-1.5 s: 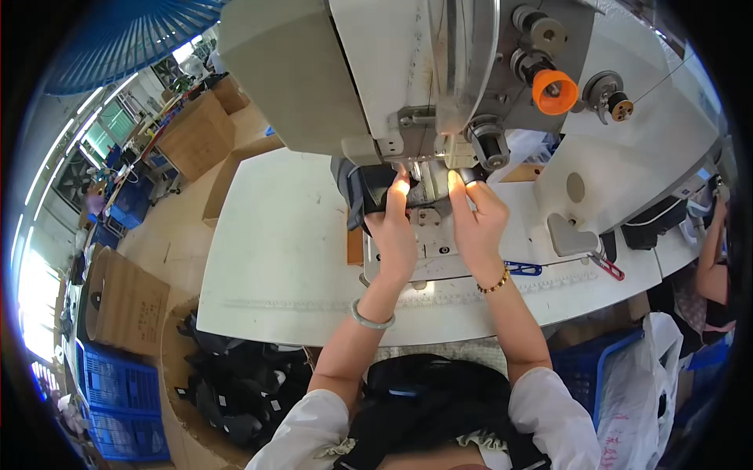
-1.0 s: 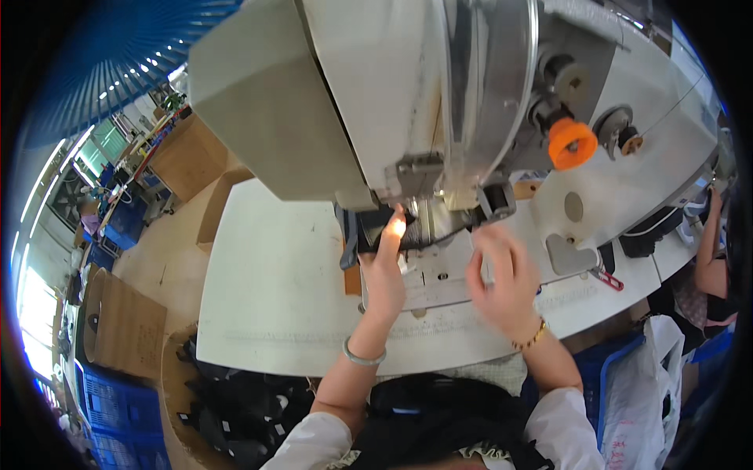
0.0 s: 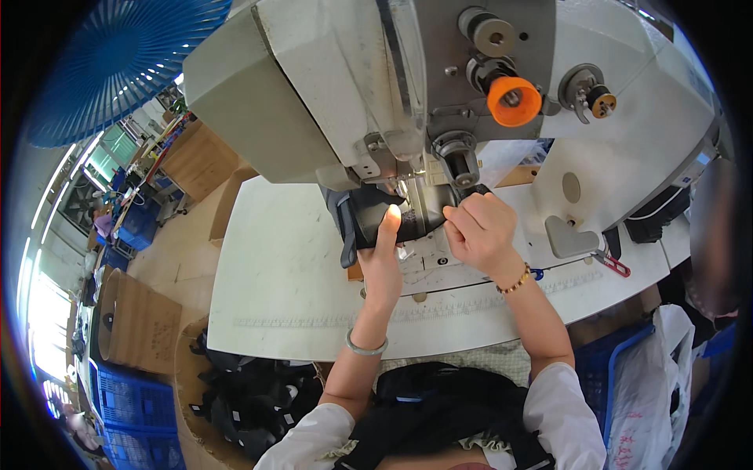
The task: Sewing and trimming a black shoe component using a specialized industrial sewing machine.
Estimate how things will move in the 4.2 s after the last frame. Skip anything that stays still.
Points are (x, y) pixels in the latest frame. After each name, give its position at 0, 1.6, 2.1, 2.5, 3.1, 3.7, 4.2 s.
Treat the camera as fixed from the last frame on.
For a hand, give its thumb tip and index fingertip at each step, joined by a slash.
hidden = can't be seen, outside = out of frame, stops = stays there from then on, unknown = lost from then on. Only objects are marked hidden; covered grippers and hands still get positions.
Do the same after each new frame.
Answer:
black shoe upper: (376, 214) (372, 208) (374, 200) (377, 191) (374, 188) (371, 209) (375, 215)
left hand: (390, 212)/(393, 217) (392, 205)/(398, 199) (384, 193)/(396, 177) (385, 179)/(397, 181) (387, 179)/(401, 182) (388, 201)/(392, 195) (386, 209)/(391, 215)
right hand: (454, 215)/(454, 218) (427, 200)/(452, 203) (426, 196)/(449, 199) (430, 187)/(442, 189) (433, 188)/(446, 192) (460, 215)/(443, 195) (453, 218)/(445, 206)

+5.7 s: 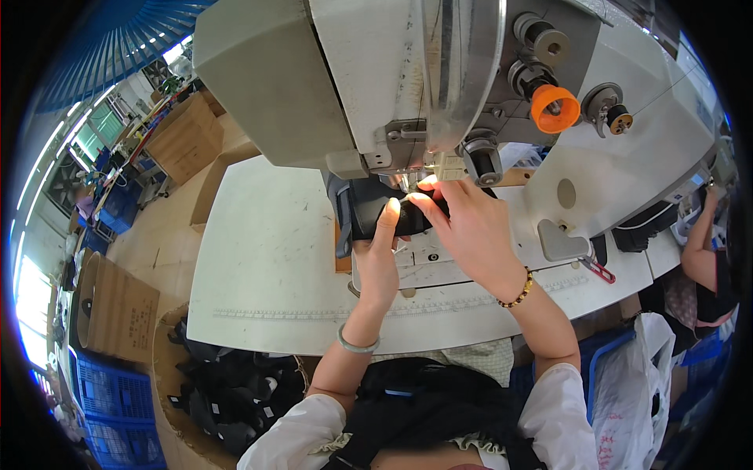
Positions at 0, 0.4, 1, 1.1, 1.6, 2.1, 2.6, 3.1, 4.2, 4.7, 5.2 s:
black shoe upper: (374, 209) (374, 210) (366, 192) (361, 192) (417, 208) (418, 211) (408, 219) (404, 220) (386, 210) (381, 213) (381, 217)
blue thread snips: (485, 280) (485, 280) (485, 280) (485, 280) (485, 280) (510, 270) hidden hidden (504, 281) (454, 245) (458, 247)
left hand: (388, 205)/(399, 212) (380, 211)/(395, 228) (402, 210)/(399, 202) (399, 211)/(398, 201) (397, 206)/(398, 199) (399, 199)/(394, 195) (393, 198)/(386, 193) (392, 199)/(384, 193) (378, 213)/(411, 236) (386, 215)/(404, 217) (391, 219)/(412, 221)
right hand: (423, 203)/(434, 193) (431, 204)/(448, 205) (423, 208)/(438, 194) (423, 209)/(440, 196) (453, 278)/(466, 267) (506, 287)/(507, 267) (441, 224)/(452, 198) (442, 225)/(445, 218) (501, 255)/(503, 245) (453, 228)/(447, 201) (451, 229)/(451, 204)

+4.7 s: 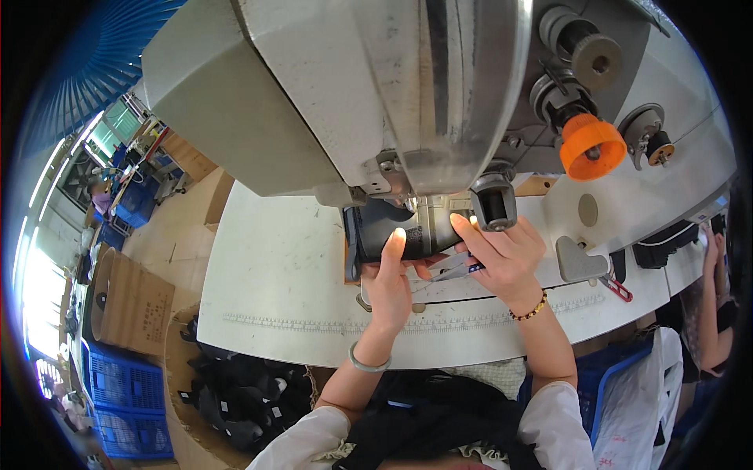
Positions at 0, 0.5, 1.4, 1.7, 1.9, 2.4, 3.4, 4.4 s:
blue thread snips: (466, 268) (470, 271) (477, 269) (477, 267) (477, 267) (480, 262) (513, 235) hidden
left hand: (396, 232)/(416, 233) (401, 237)/(424, 237) (403, 236)/(423, 237) (401, 235)/(424, 238) (400, 233)/(424, 236) (405, 235)/(425, 237) (402, 229)/(427, 238) (404, 231)/(429, 242)
right hand: (467, 247)/(461, 219) (465, 247)/(466, 223) (471, 250)/(475, 235) (471, 247)/(474, 233) (470, 248)/(473, 232) (473, 246)/(474, 228) (461, 218)/(495, 219) (644, 307)/(649, 296)

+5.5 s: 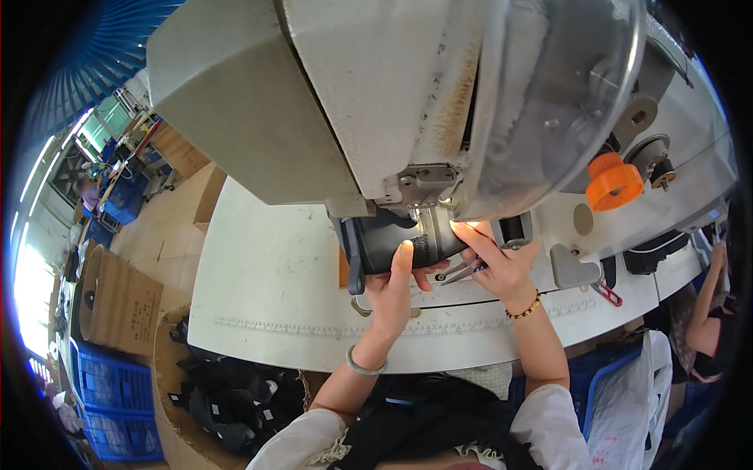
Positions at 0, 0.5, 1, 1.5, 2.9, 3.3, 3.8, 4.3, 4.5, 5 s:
black shoe upper: (392, 239) (387, 236) (387, 240) (383, 234) (380, 233) (367, 227) (365, 223) (362, 220) (360, 218) (272, 208)
blue thread snips: (471, 269) (471, 259) (477, 261) (480, 260) hidden hidden hidden hidden hidden (484, 284)
left hand: (404, 243)/(424, 245) (398, 239)/(426, 255) (397, 241)/(427, 258) (399, 237)/(411, 269) (396, 236)/(411, 264) (393, 219)/(401, 244) (393, 214)/(400, 239) (392, 211)/(396, 240) (383, 202)/(393, 221) (278, 242)/(281, 228)
right hand: (467, 257)/(473, 242) (476, 248)/(474, 234) (479, 247)/(473, 233) (480, 240)/(471, 232) (480, 233)/(468, 219) (473, 224)/(463, 212) (480, 210)/(469, 201) (468, 214)/(467, 209) (464, 214)/(460, 201) (453, 267)/(458, 255)

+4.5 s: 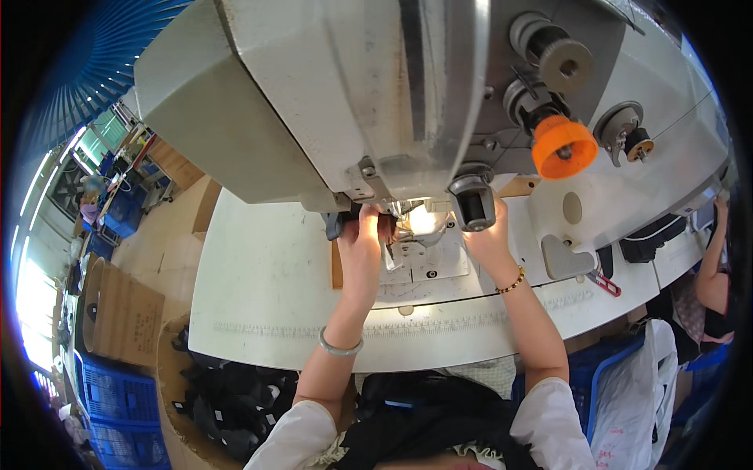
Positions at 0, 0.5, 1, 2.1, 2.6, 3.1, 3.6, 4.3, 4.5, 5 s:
black shoe upper: (347, 220) (262, 213) (271, 269) (269, 276) (258, 275) (256, 273) (253, 276) (289, 353) (306, 353) (330, 359)
blue thread snips: hidden (471, 279) (348, 295) (355, 297) (316, 300) (304, 303) (332, 276) (279, 236) (306, 241) (336, 240)
left hand: (368, 203)/(380, 221) (269, 246)/(271, 233) (282, 318)/(292, 298) (305, 312)/(301, 306) (292, 309)/(289, 306) (289, 309)/(285, 308) (299, 323)/(271, 293) (226, 313)/(224, 292) (244, 314)/(245, 295) (264, 311)/(267, 296)
right hand: (451, 210)/(445, 197) (439, 263)/(443, 250) (329, 321)/(348, 287) (345, 315)/(351, 290) (341, 305)/(325, 287) (335, 310)/(323, 299) (319, 291)/(309, 264) (274, 259)/(301, 261) (299, 265)/(319, 268) (324, 267)/(341, 259)

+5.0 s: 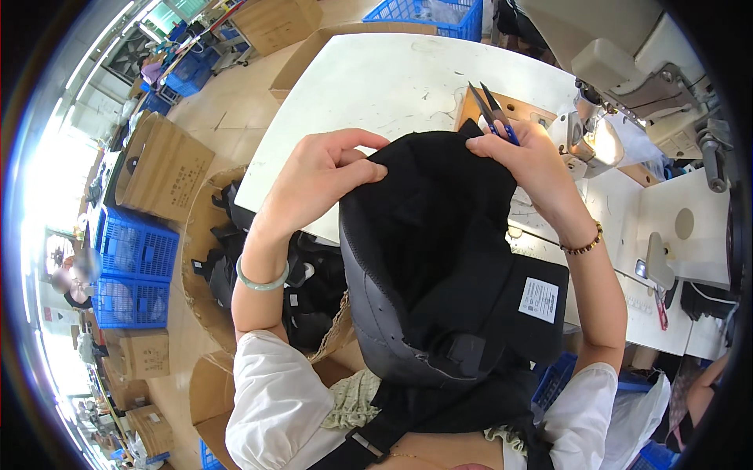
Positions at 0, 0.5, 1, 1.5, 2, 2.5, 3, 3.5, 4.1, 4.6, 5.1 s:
black shoe upper: (433, 253) (443, 267) (455, 277) (466, 282) (467, 280) (409, 215) (413, 148) (433, 73) (453, 69) (493, 89) (535, 112)
blue thread snips: (497, 121) (484, 131) (546, 176) (561, 196) (567, 195) (590, 257) (611, 263) stops
left hand: (375, 168)/(380, 153) (399, 172)/(411, 155) (452, 178)/(472, 163) (473, 182)/(498, 171) (475, 183)/(492, 172) (383, 129)/(399, 110) (367, 87)/(383, 58) (427, 155)/(430, 151) (438, 64)/(462, 95) (547, 96)/(539, 81) (530, 69)/(531, 72)
right hand: (471, 143)/(484, 145) (484, 161)/(482, 117) (545, 187)/(539, 158) (559, 194)/(557, 175) (561, 196)/(559, 173) (579, 258)/(585, 244) (451, 118)/(463, 99) (442, 109)/(429, 77) (563, 222)/(571, 210) (587, 110)/(573, 105) (592, 119)/(593, 108)

